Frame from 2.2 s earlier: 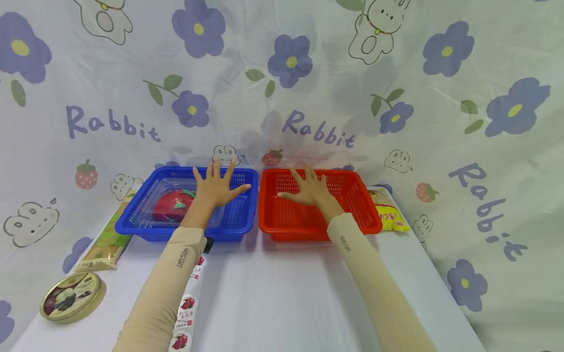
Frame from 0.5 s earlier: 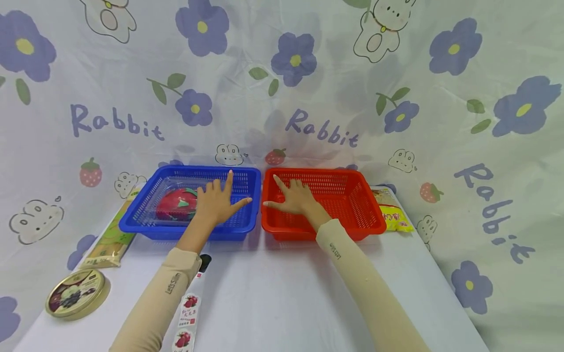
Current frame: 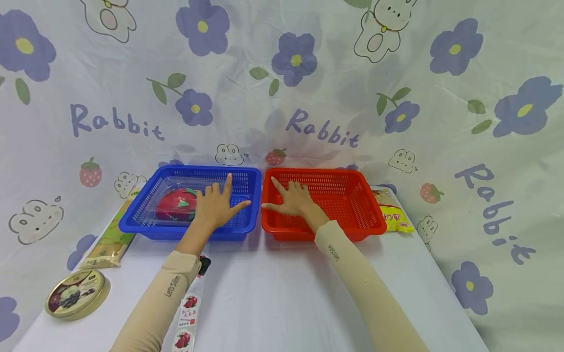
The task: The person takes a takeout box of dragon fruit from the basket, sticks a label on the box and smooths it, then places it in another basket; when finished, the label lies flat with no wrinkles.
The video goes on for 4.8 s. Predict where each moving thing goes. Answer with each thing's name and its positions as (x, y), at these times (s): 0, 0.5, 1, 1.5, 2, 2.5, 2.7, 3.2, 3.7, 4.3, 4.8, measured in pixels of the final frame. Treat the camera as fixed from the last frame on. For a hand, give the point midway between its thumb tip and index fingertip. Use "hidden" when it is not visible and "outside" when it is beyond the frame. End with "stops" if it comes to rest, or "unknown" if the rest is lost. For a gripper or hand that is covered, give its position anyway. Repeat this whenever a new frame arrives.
left hand: (232, 189) (232, 193) (229, 196) (225, 198) (220, 200) (212, 202) (210, 203) (201, 206) (193, 209) (184, 215) (178, 217)

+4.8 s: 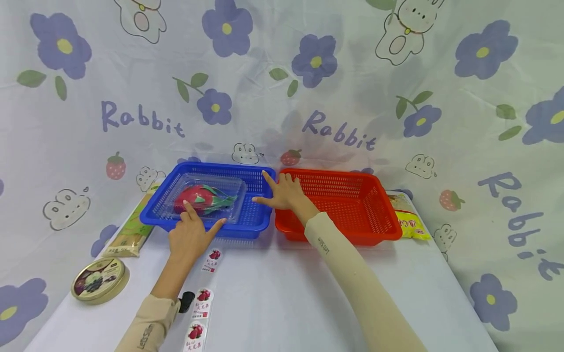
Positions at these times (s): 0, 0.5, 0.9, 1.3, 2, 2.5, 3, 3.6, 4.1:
left hand: (196, 212) (193, 215) (192, 217) (192, 218) stops
right hand: (253, 186) (247, 185) (243, 182) (240, 181) (232, 185) (228, 188) (224, 191) unknown

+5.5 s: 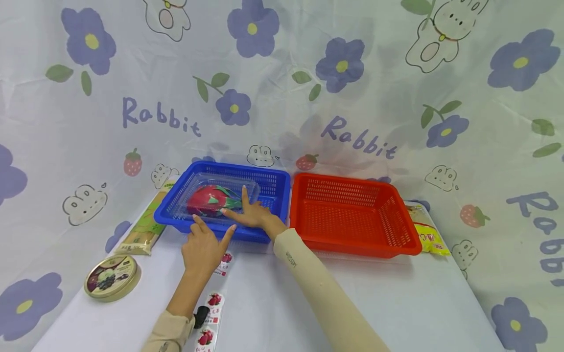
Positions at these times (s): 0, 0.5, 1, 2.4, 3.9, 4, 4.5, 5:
clear plastic takeout box of dragon fruit: (215, 198) (215, 198) (214, 198) (216, 195) (221, 194) (221, 194) (223, 193) (226, 192)
right hand: (230, 198) (237, 200) (236, 205) (241, 192) (248, 192) (249, 192) (251, 193) (255, 192)

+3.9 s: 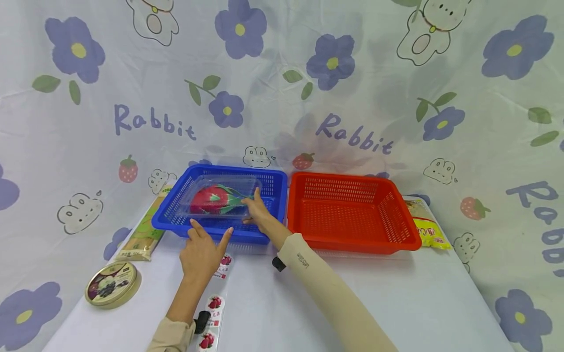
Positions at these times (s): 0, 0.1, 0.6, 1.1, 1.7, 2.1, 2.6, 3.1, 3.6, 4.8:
clear plastic takeout box of dragon fruit: (217, 197) (217, 196) (219, 195) (222, 195) (221, 191) (222, 190) (225, 191) (226, 192) (226, 192) (232, 194)
right hand: (245, 194) (245, 193) (247, 194) (251, 193) (252, 190) (253, 191) (256, 192) (258, 193) (258, 195) (266, 196)

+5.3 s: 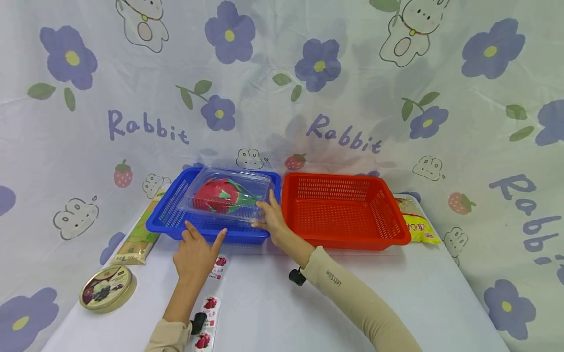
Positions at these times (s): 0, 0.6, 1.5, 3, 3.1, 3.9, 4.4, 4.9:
clear plastic takeout box of dragon fruit: (225, 195) (226, 194) (232, 194) (236, 196) (234, 197) (232, 204) stops
left hand: (197, 228) (197, 229) (196, 227) (192, 203) (193, 202) (193, 205) stops
right hand: (258, 196) (261, 196) (267, 196) (273, 196) (272, 197) (269, 203) stops

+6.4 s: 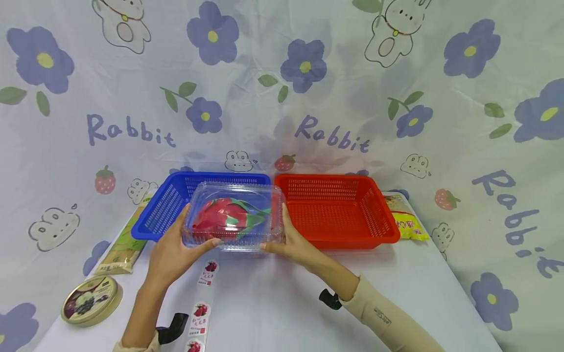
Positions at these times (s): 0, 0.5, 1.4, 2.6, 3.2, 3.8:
clear plastic takeout box of dragon fruit: (234, 216) (237, 221) (239, 229) (243, 244) (247, 254) (251, 262)
left hand: (193, 222) (196, 227) (197, 237) (201, 254) (203, 266) (207, 273)
right hand: (268, 221) (269, 226) (273, 234) (279, 251) (284, 263) (288, 271)

